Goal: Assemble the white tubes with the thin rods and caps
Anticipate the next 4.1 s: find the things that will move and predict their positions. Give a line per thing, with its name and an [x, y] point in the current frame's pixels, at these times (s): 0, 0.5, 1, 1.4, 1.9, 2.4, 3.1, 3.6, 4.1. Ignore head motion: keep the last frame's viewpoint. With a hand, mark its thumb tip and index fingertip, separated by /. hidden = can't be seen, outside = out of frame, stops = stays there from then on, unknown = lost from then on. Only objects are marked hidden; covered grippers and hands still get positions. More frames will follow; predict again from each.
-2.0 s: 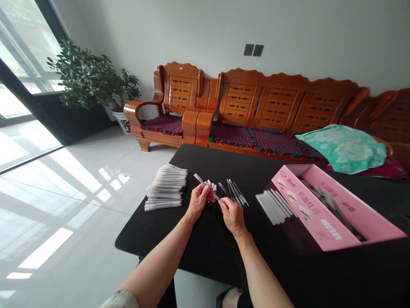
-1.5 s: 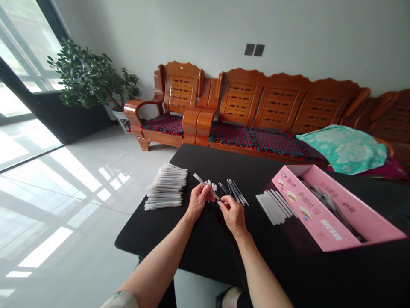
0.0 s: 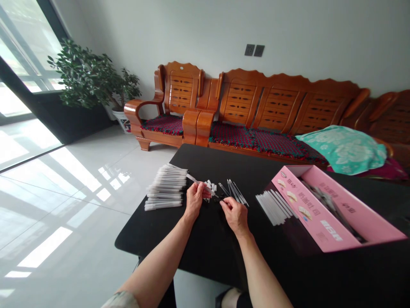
translucent white pen tube: [198, 184] [201, 185] [194, 184] [214, 191] [221, 204] [218, 202] [221, 207] [239, 195] [259, 206]
thin ink refill rod: [211, 192] [216, 196] [233, 192] hidden hidden hidden hidden hidden hidden
left hand: [204, 183]/[206, 186] [207, 184]/[209, 187] [198, 181]/[201, 183] [219, 195]/[219, 193] [215, 191]/[220, 195] [211, 188]/[217, 193] [212, 189]/[217, 194] [208, 186]/[212, 186] [205, 193]/[203, 191]
right hand: [222, 201]/[223, 204] [224, 199]/[222, 197] [242, 200]/[241, 203] [222, 200]/[219, 196] [223, 202]/[216, 208] [220, 201]/[214, 206] [221, 200]/[211, 206] [241, 196]/[238, 191] [261, 205]/[259, 203]

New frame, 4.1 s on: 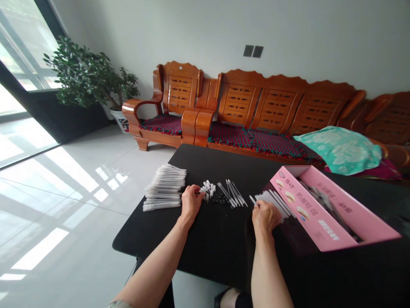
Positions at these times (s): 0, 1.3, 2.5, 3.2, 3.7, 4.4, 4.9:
translucent white pen tube: [161, 206] [162, 208] [203, 191] [210, 188] [206, 188] stops
left hand: [204, 193]/[201, 191] [174, 207]/[177, 205] [211, 196]/[214, 196] [211, 186]/[214, 189] [207, 185]/[211, 190] stops
right hand: [260, 205]/[257, 203] [253, 199]/[252, 200] [223, 200]/[218, 206] [224, 199]/[220, 199] [219, 201]/[217, 206] stops

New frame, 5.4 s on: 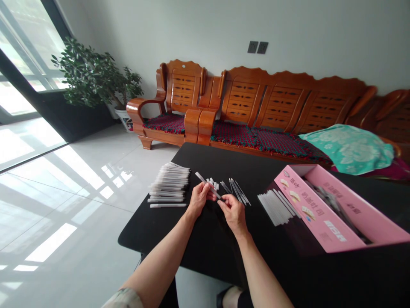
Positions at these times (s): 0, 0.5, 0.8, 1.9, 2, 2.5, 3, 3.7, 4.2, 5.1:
translucent white pen tube: [208, 186] [208, 186] [208, 185] [207, 185] [200, 182] [208, 184] [221, 203] [220, 200] [220, 199] [232, 196]
thin ink refill rod: hidden hidden hidden hidden [215, 193] [236, 190] hidden hidden hidden hidden
right hand: [220, 200]/[221, 200] [221, 200]/[220, 202] [221, 200]/[220, 202] [222, 199]/[220, 197] [226, 199]/[223, 198] [242, 195]/[241, 194] [224, 200]/[218, 203] [220, 200]/[217, 207] [219, 200]/[215, 201] [231, 196]/[224, 195]

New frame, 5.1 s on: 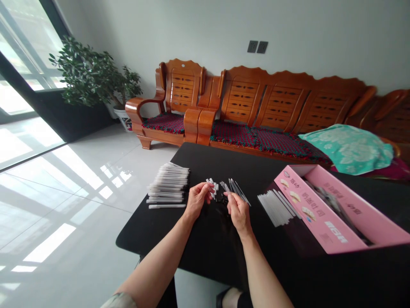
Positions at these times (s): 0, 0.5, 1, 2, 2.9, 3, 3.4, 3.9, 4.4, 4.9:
translucent white pen tube: [231, 197] [259, 207] [266, 211] hidden hidden hidden hidden hidden hidden hidden
translucent white pen tube: [167, 206] [167, 206] [167, 206] [165, 207] [211, 187] [213, 187] [217, 184] [210, 186] stops
left hand: [208, 184]/[213, 186] [207, 191]/[206, 188] [208, 194]/[208, 187] [182, 205]/[186, 204] [221, 196]/[227, 195] [221, 197]/[227, 196] [214, 186]/[216, 187] [212, 184]/[215, 188] stops
right hand: [230, 196]/[223, 196] [259, 205]/[259, 207] [267, 205]/[264, 206] [261, 198]/[260, 203] [227, 198]/[224, 206] [227, 198]/[223, 206] [229, 198]/[225, 201] [224, 201]/[222, 205] stops

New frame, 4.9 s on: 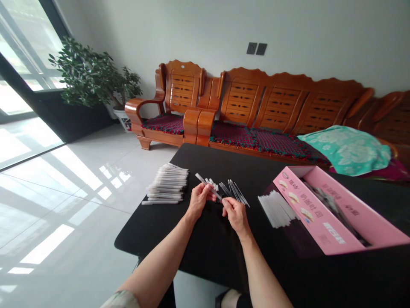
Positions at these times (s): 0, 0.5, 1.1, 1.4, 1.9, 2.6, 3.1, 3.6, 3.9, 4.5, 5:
translucent white pen tube: [209, 187] [205, 184] [201, 184] [205, 185] [197, 183] [221, 206] [220, 203] [220, 203] [219, 202] [228, 197] [261, 207]
thin ink refill rod: hidden hidden [216, 194] [217, 194] [234, 194] hidden hidden hidden hidden hidden hidden
left hand: [211, 185]/[213, 188] [209, 184]/[212, 187] [205, 182]/[208, 185] [209, 184]/[211, 187] [202, 182]/[205, 183] [213, 189]/[217, 191] [214, 190]/[218, 195] [214, 189]/[217, 194] [212, 187]/[216, 193] [208, 185]/[211, 186] [206, 191]/[204, 191]
right hand: [223, 201]/[221, 203] [222, 202]/[223, 203] [229, 199]/[228, 199] [224, 200]/[220, 197] [243, 200]/[242, 201] [224, 202]/[216, 206] [221, 201]/[217, 209] [221, 202]/[214, 208] [219, 201]/[214, 206] [228, 199]/[223, 196] [262, 205]/[260, 207]

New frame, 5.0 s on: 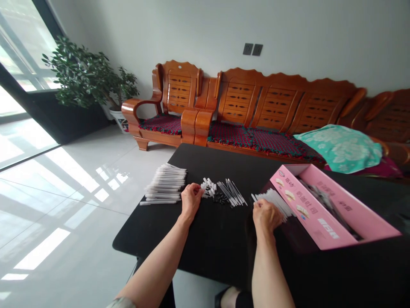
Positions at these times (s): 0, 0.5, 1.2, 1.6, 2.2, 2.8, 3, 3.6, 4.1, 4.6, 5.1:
translucent white pen tube: [158, 203] [158, 203] [157, 202] [169, 212] [209, 188] [204, 187] stops
left hand: [204, 190]/[202, 190] [205, 193]/[203, 188] [172, 202]/[174, 200] [184, 208]/[187, 211] [216, 196]/[220, 192] [205, 184]/[209, 188] stops
right hand: [259, 203]/[258, 205] [259, 201]/[258, 201] [253, 198]/[253, 200] [249, 195]/[249, 197] [224, 199]/[222, 202] [220, 201]/[217, 200] stops

